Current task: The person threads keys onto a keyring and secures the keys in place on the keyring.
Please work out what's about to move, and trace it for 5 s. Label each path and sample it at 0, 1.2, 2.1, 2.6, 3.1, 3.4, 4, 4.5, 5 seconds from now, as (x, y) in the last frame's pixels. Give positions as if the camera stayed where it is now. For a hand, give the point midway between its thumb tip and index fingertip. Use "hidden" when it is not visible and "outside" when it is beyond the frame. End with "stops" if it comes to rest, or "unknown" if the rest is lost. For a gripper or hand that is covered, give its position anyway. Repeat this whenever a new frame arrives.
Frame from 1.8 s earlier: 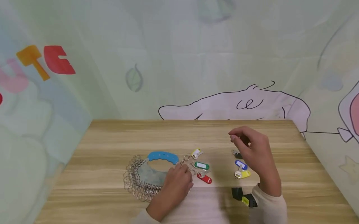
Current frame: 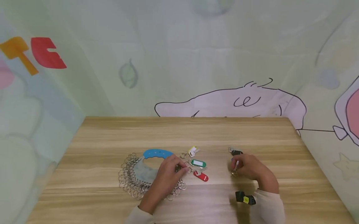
key with yellow tag: (236, 171) (217, 148) (192, 172) (194, 172) stops
right hand: (227, 170) (213, 144) (180, 163) stops

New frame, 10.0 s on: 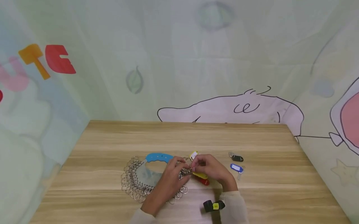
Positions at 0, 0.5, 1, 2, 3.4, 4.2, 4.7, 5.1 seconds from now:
key with yellow tag: (200, 175) (199, 175) (202, 181) (206, 181) stops
left hand: (184, 171) (184, 171) (184, 176) (179, 187) (179, 177) (180, 172) stops
right hand: (186, 167) (185, 168) (188, 174) (199, 164) (232, 139) (246, 150) (238, 166) (236, 164)

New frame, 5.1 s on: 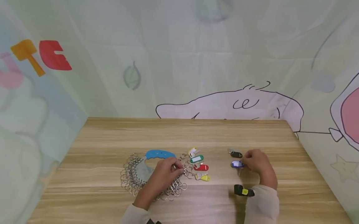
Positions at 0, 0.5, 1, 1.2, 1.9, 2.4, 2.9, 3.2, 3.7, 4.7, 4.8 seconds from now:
key with blue tag: (237, 164) (235, 154) (233, 148) (234, 148) (236, 151) (236, 151) (233, 152) (229, 152) (227, 152) (194, 167) (194, 167)
right hand: (235, 160) (232, 146) (229, 141) (230, 139) (223, 141) (222, 142) (218, 143) (215, 142) (215, 143) (182, 160) (182, 160)

